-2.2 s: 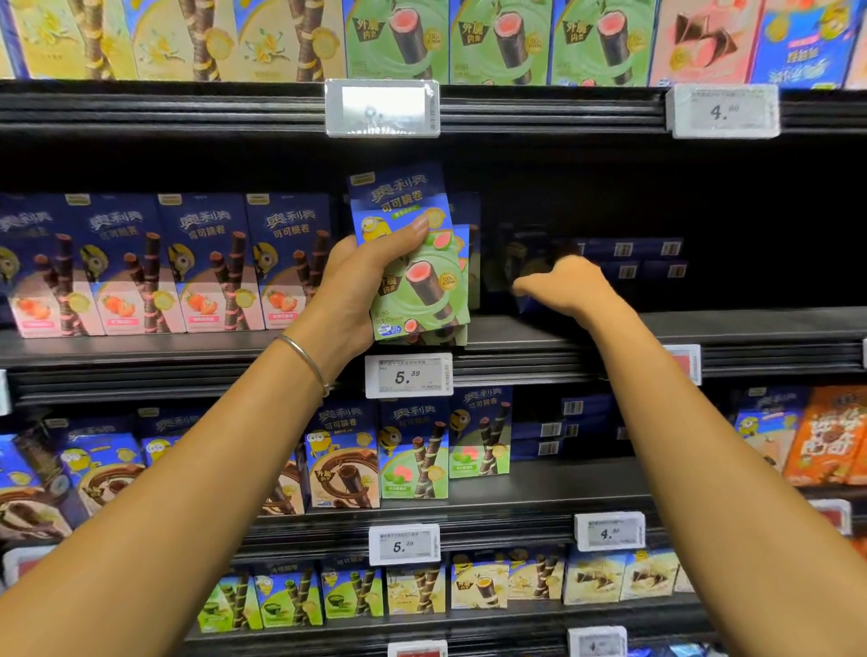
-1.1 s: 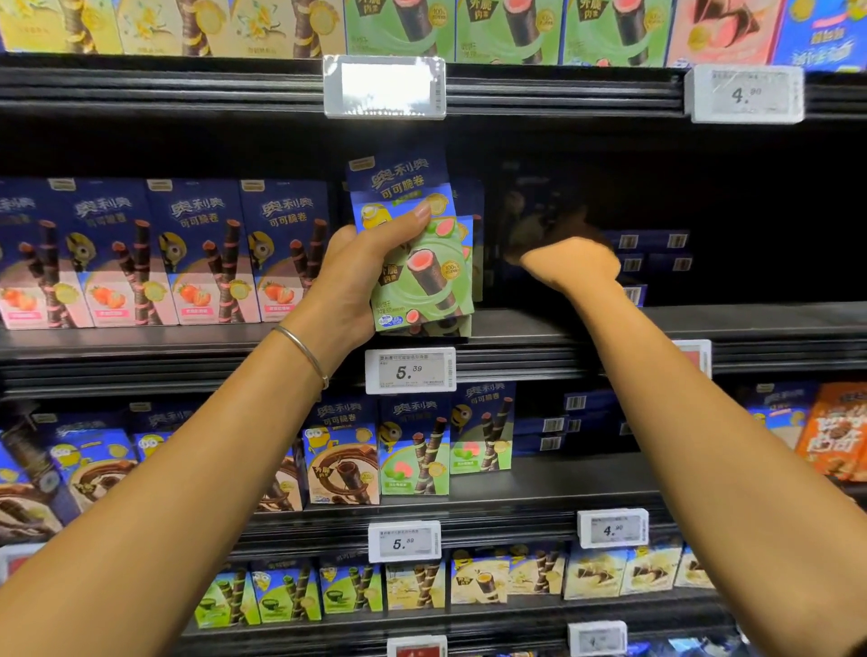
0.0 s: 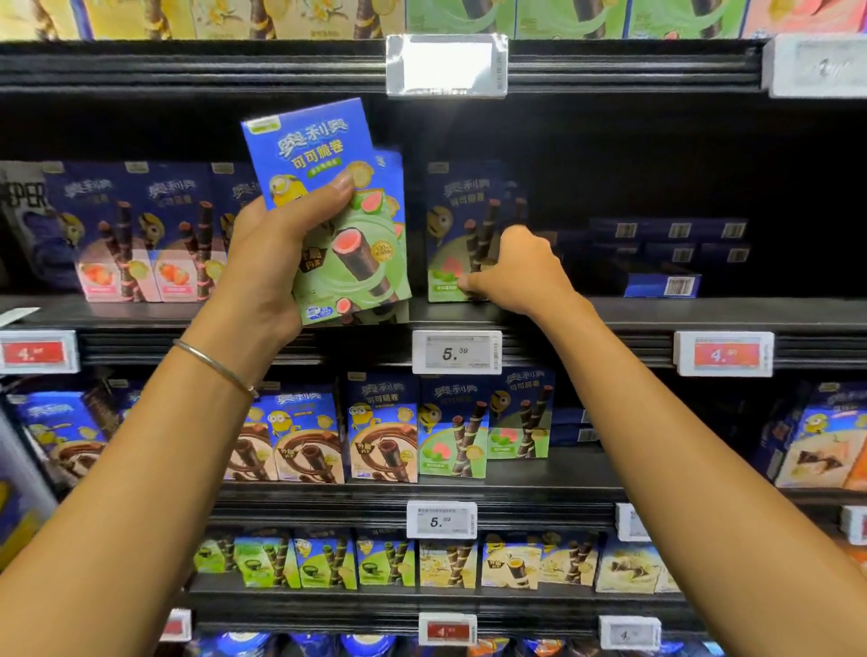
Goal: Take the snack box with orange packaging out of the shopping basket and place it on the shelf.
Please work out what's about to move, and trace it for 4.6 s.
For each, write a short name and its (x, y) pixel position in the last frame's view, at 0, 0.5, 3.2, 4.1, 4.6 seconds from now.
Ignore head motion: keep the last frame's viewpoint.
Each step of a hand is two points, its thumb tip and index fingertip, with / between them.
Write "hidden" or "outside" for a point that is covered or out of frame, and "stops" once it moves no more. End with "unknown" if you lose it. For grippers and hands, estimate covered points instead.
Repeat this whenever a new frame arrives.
blue-green Oreo wafer roll box (single roll picture): (320, 213) (322, 236) (394, 221) (382, 227) (386, 232)
blue-green Oreo wafer roll box: (387, 230) (385, 248) (457, 233) (445, 237) (450, 240)
blue-green Oreo wafer roll box: (463, 232) (430, 229) hidden hidden hidden
blue-green Oreo wafer roll box: (516, 217) (516, 217) (537, 219) (542, 217) (536, 221)
left hand: (352, 191)/(357, 187) (345, 212)/(348, 208) (418, 196)/(416, 193) (404, 203)/(405, 200) (410, 206)/(407, 201)
right hand: (454, 282)/(496, 260) (418, 278)/(456, 273) (545, 214)/(553, 222) (493, 251)/(510, 237) (496, 249)/(512, 246)

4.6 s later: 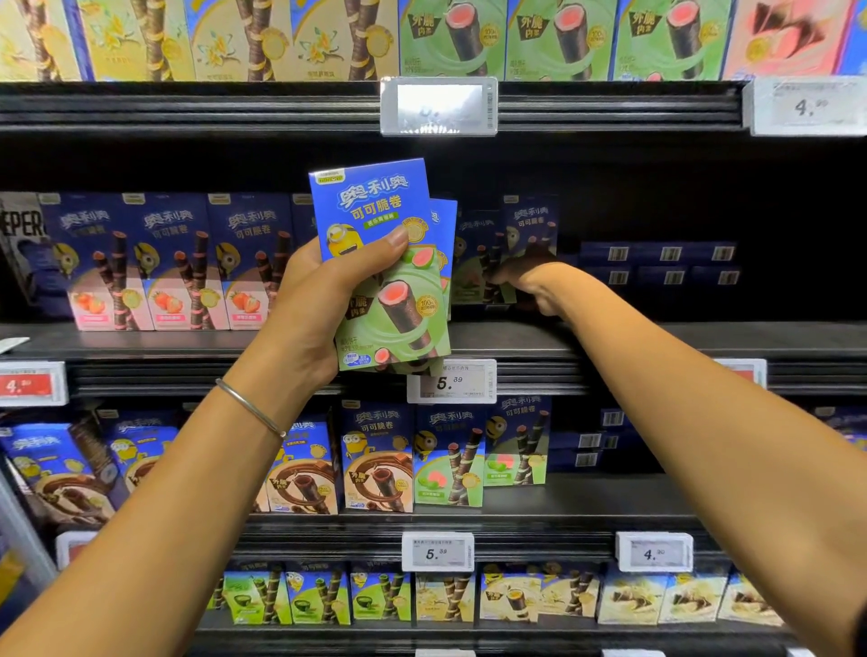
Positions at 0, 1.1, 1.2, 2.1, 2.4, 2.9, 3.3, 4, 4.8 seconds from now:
blue-green Oreo wafer roll box (single roll picture): (379, 264) (374, 267) (375, 268) (404, 264) (430, 254) (373, 242) (354, 253) (391, 265) (401, 265)
blue-green Oreo wafer roll box: (443, 271) (436, 272) (437, 273) (467, 272) (494, 264) (527, 259) (502, 258) (511, 262) (517, 259)
blue-green Oreo wafer roll box: (528, 247) (490, 253) (486, 253) (492, 253) hidden hidden hidden hidden hidden
left hand: (403, 240)/(400, 233) (397, 242)/(397, 235) (398, 242)/(398, 234) (430, 240)/(423, 235) (457, 228)/(460, 227) (395, 223)/(371, 212) (375, 231)/(341, 217) (400, 255)/(385, 239) (408, 253)/(393, 237)

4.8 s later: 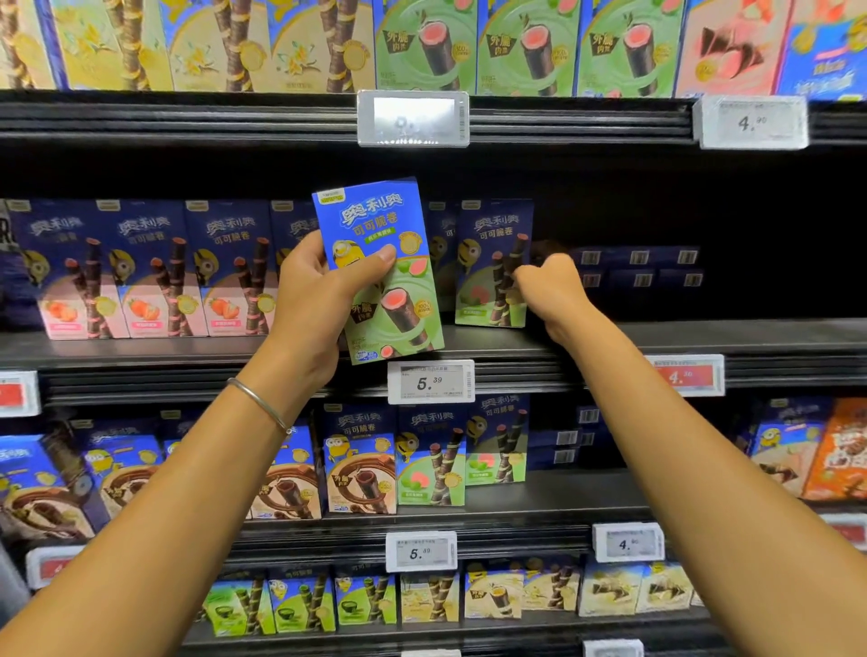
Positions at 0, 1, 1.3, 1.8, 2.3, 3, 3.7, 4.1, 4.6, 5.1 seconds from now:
blue-green Oreo wafer roll box (single roll picture): (381, 270) (541, 244) (558, 264) (534, 262) stops
blue-green Oreo wafer roll box: (493, 263) (468, 269) (479, 261) (467, 263) stops
left hand: (387, 258)/(372, 242) (470, 217)/(463, 224) (483, 307)/(484, 196) (459, 310)/(477, 185) (460, 301)/(475, 187) (504, 295)/(489, 180) (509, 262)/(504, 194) (508, 268)/(503, 192) (510, 268)/(505, 192) (515, 266)/(504, 188)
right hand: (517, 275)/(518, 273) (552, 249)/(563, 238) (579, 274)/(585, 272) (556, 270)/(555, 269) (541, 274)/(546, 259) (567, 272)/(548, 254) (536, 269)/(534, 272) (555, 293)/(546, 280) (565, 302)/(541, 279) (572, 296)/(544, 274)

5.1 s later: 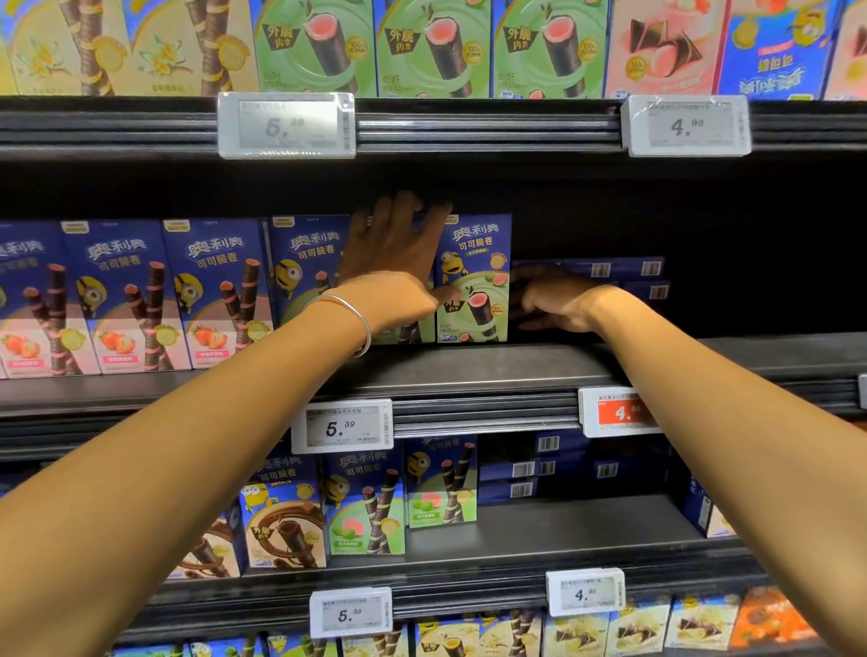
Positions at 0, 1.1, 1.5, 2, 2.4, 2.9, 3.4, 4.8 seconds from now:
left hand: (454, 286)/(439, 201) (453, 292)/(439, 205) (447, 292)/(433, 197) (381, 261)/(382, 204) (357, 248)/(377, 204) (363, 244)/(376, 205) (373, 237)/(380, 201) (371, 330)/(391, 198)
right hand: (525, 315)/(493, 291) (509, 275)/(494, 274) (507, 262)/(493, 281) (475, 280)/(479, 272) (472, 278)/(480, 271) (483, 283)/(492, 276) (472, 279)/(485, 271) (463, 299)/(485, 286)

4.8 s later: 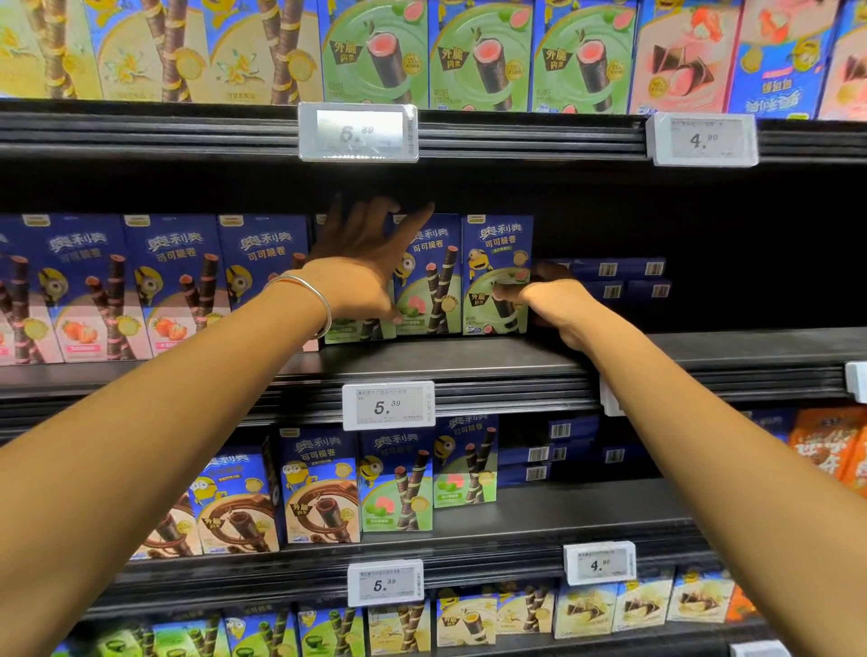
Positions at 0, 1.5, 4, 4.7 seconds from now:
left hand: (403, 320)/(426, 198) outside outside outside
right hand: (487, 294)/(504, 282) outside outside outside

